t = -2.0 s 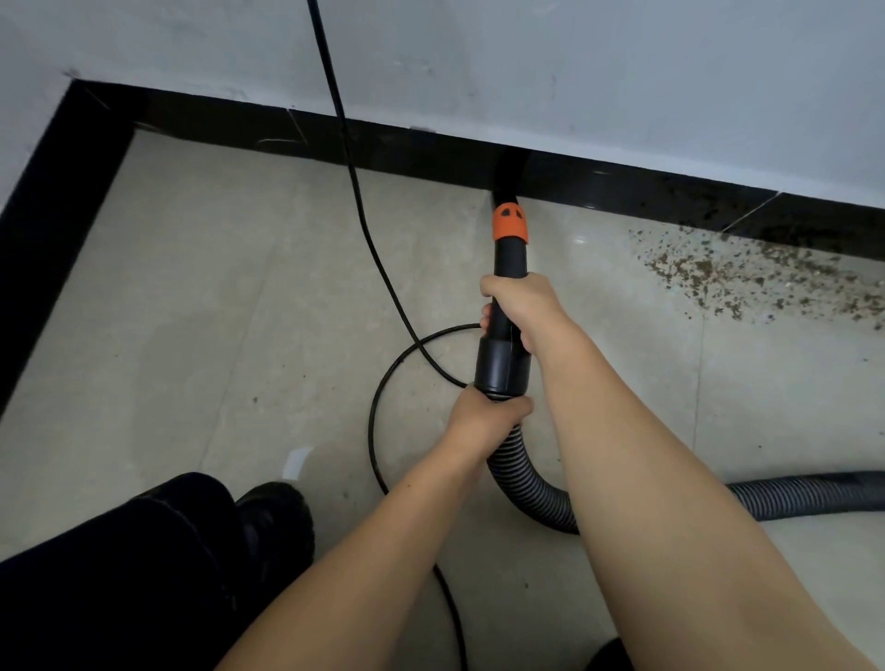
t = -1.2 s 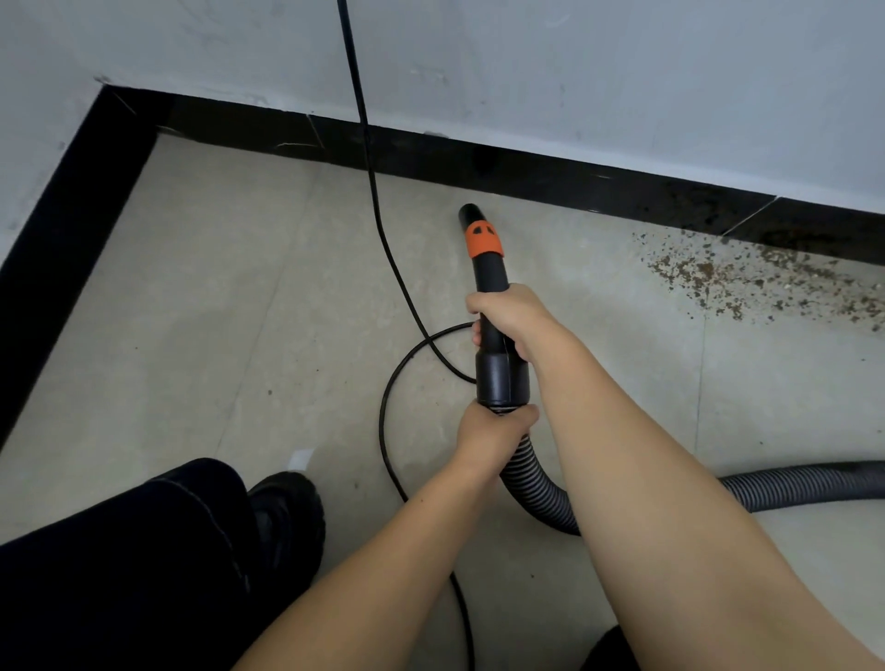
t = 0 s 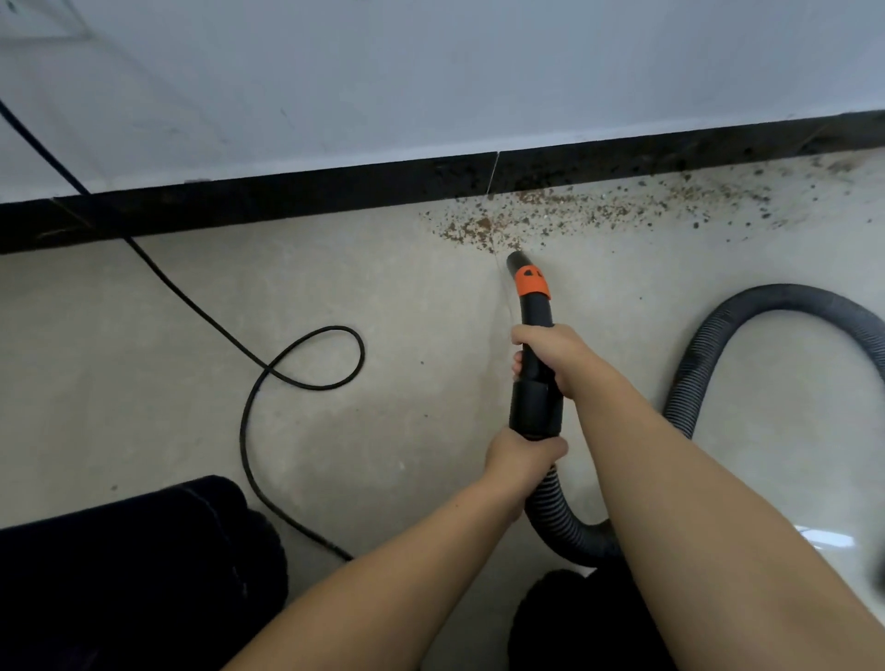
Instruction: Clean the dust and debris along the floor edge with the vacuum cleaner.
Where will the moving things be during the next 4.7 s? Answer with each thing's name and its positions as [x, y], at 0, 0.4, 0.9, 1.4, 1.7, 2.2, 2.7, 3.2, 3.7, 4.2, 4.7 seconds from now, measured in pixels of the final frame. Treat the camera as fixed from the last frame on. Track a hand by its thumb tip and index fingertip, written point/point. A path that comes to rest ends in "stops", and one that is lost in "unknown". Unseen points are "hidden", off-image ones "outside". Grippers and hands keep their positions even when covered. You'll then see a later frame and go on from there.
black vacuum hose wand with orange collar: [536, 343] [557, 327] [531, 330] [499, 326] [526, 314] [540, 298] [506, 315] [462, 313] [507, 298] [461, 312] [477, 298]
left hand: [560, 449]/[551, 440] [573, 423]/[562, 414] [555, 430]/[546, 420] [531, 422]/[523, 414] [544, 413]/[536, 403] [552, 394]/[545, 383] [530, 411]/[522, 403] [496, 405]/[487, 396] [520, 392]/[513, 380] [503, 402]/[496, 397] [507, 392]/[499, 384]
right hand: [512, 347]/[520, 344] [533, 325]/[538, 325] [504, 332]/[511, 331] [475, 331]/[482, 327] [503, 317]/[510, 314] [518, 302]/[524, 299] [482, 320]/[490, 316] [440, 319]/[447, 314] [484, 299]/[492, 298] [438, 318]/[444, 313] [456, 303]/[463, 300]

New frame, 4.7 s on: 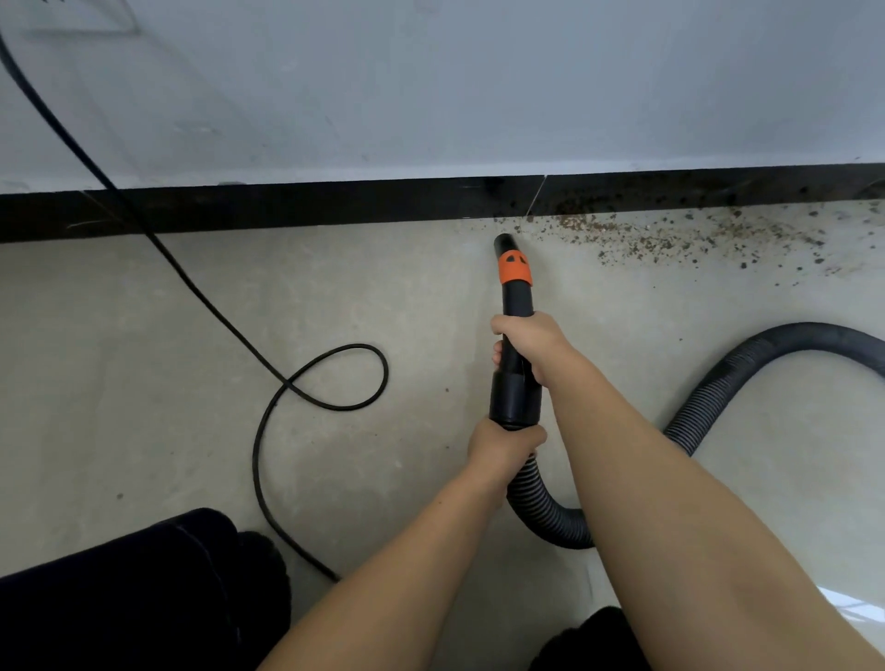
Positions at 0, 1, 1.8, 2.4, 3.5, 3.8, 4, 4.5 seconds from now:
black vacuum hose wand with orange collar: [517, 332] [507, 330] [551, 298] [529, 303] [494, 310] [484, 317] [456, 309] [494, 307]
left hand: [542, 436]/[532, 425] [543, 429]/[532, 421] [563, 395]/[554, 387] [544, 399]/[535, 389] [524, 408]/[515, 400] [524, 415]/[514, 409] [505, 401]/[496, 396] [534, 398]/[528, 400]
right hand: [494, 335]/[501, 332] [483, 333]/[490, 328] [526, 300]/[534, 299] [506, 304]/[515, 302] [471, 316]/[478, 311] [460, 325]/[466, 319] [435, 317]/[440, 310] [470, 312]/[477, 306]

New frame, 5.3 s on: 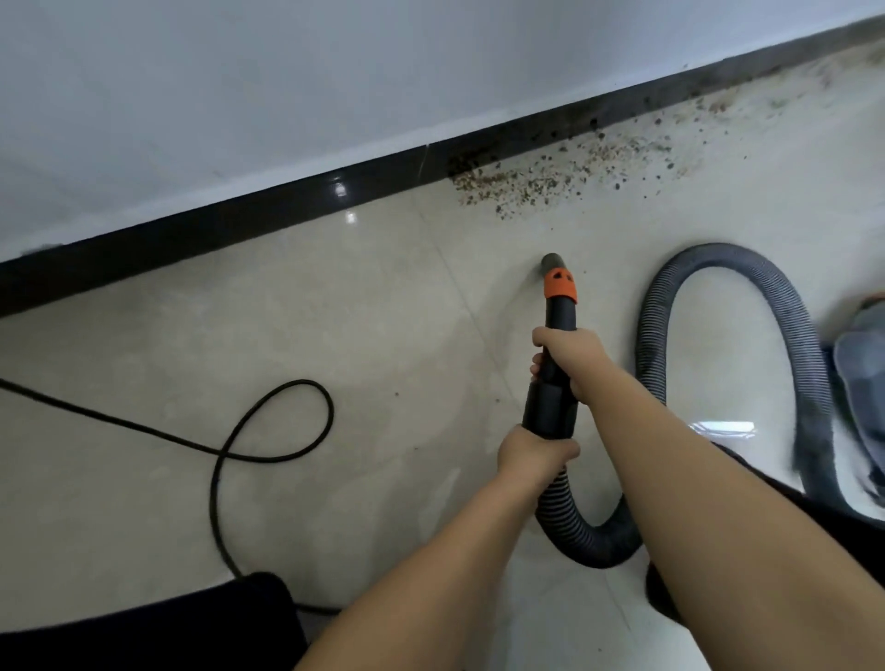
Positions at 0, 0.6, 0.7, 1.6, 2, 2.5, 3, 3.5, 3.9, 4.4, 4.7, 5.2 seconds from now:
black vacuum hose wand with orange collar: [557, 346] [618, 323] [616, 315] [642, 289] [629, 281] [590, 297] [641, 258] [600, 272] [563, 274] [624, 237] [597, 245] [548, 264]
left hand: [574, 450]/[557, 436] [651, 417]/[623, 406] [651, 405]/[623, 393] [677, 379]/[660, 373] [680, 361]/[655, 357] [652, 366]/[627, 366] [675, 342]/[649, 337] [659, 346]/[633, 344] [622, 346]/[602, 349] [661, 320]/[642, 317] [646, 325]/[625, 323] [611, 333]/[591, 335]
right hand: [533, 345]/[540, 344] [595, 327]/[603, 324] [594, 318]/[602, 316] [626, 296]/[631, 291] [615, 290]/[625, 285] [579, 306]/[579, 301] [621, 263]/[628, 259] [587, 282]/[591, 278] [551, 286]/[550, 280] [605, 246]/[615, 240] [581, 255]/[586, 250] [536, 277]/[532, 271]

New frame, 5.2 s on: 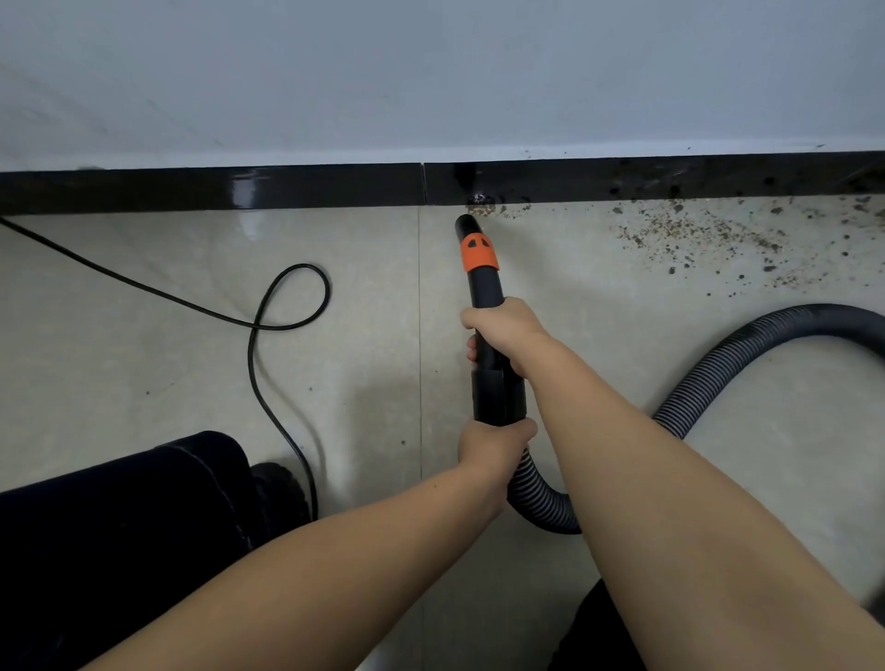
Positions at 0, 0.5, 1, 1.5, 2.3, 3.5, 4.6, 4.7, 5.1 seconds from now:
black vacuum hose wand with orange collar: [491, 320] [523, 307] [582, 296] [528, 300] [556, 345] outside [745, 388] [732, 386] [684, 376]
left hand: [533, 426]/[520, 419] [552, 419]/[537, 408] [583, 404]/[570, 390] [560, 408]/[544, 399] [579, 463]/[559, 452] outside/[879, 487] [771, 514]/[755, 500] [765, 512]/[749, 500] [725, 498]/[700, 486]
right hand: [467, 328]/[472, 321] [499, 311]/[506, 308] [556, 294]/[564, 293] [504, 304]/[512, 301] [531, 344]/[539, 342] [850, 376]/[870, 377] [709, 385]/[721, 381] [702, 386]/[710, 380] [658, 377]/[668, 374]

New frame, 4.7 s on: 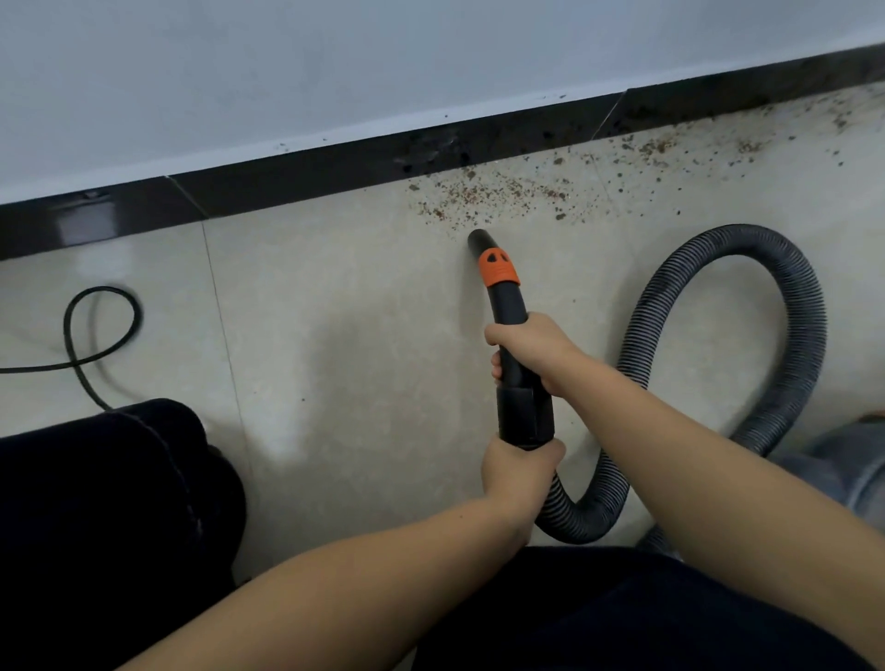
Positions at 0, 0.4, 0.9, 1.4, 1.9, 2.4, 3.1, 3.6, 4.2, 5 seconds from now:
black vacuum hose wand with orange collar: [513, 338] [471, 339] [559, 313] [562, 286] [512, 304] [464, 304] [532, 266] [476, 284] [473, 272] [479, 250]
left hand: [556, 447]/[545, 440] [524, 444]/[510, 437] [575, 420]/[562, 407] [576, 391]/[562, 380] [549, 412]/[536, 400] [510, 406]/[497, 398] [551, 368]/[537, 362] [515, 386]/[501, 379] [499, 374]/[486, 366] [509, 349]/[497, 345]
right hand: [489, 344]/[495, 337] [447, 346]/[454, 341] [530, 314]/[539, 313] [536, 289]/[544, 287] [489, 310]/[497, 306] [437, 311]/[445, 305] [507, 271]/[514, 268] [452, 291]/[460, 286] [447, 276]/[455, 272] [456, 258]/[462, 252]

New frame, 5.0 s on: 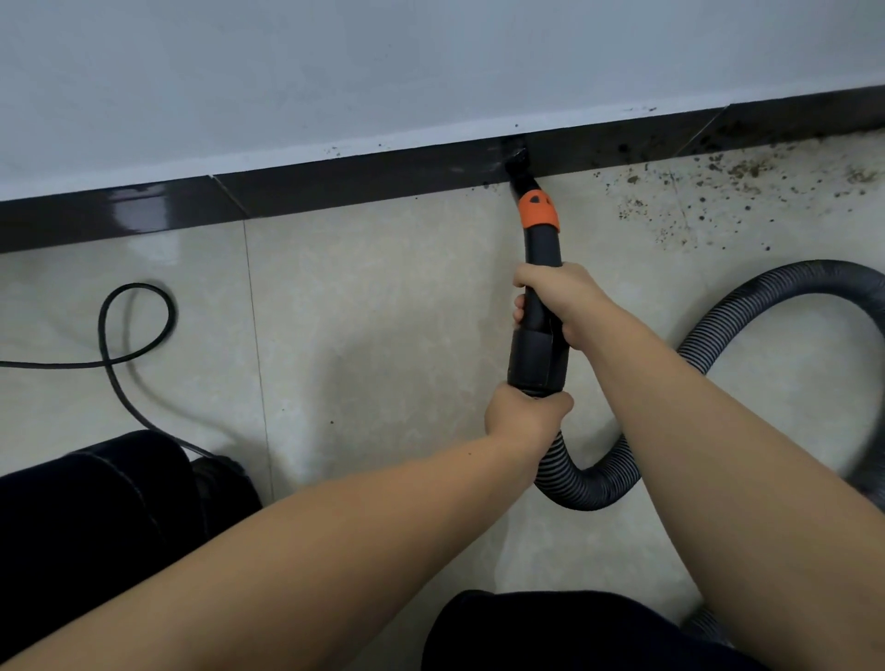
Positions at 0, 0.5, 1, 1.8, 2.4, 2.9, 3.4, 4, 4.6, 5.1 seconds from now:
black vacuum hose wand with orange collar: [542, 284] [467, 302] [459, 321] [719, 365] [778, 318] [693, 346] [690, 345] [752, 299] [692, 314] [658, 312]
left hand: [564, 400]/[549, 391] [508, 415]/[492, 404] [511, 434]/[496, 423] [701, 480]/[676, 455] [757, 421]/[727, 400] [686, 463]/[659, 443] [679, 461]/[659, 440] [729, 401]/[701, 387] [687, 429]/[657, 413] [657, 427]/[631, 409]
right hand: [514, 290]/[523, 284] [439, 307]/[447, 302] [432, 327]/[440, 322] [680, 351]/[690, 355] [742, 309]/[755, 311] [658, 338]/[667, 339] [655, 335]/[664, 337] [718, 288]/[729, 291] [658, 310]/[670, 309] [626, 308]/[639, 306]

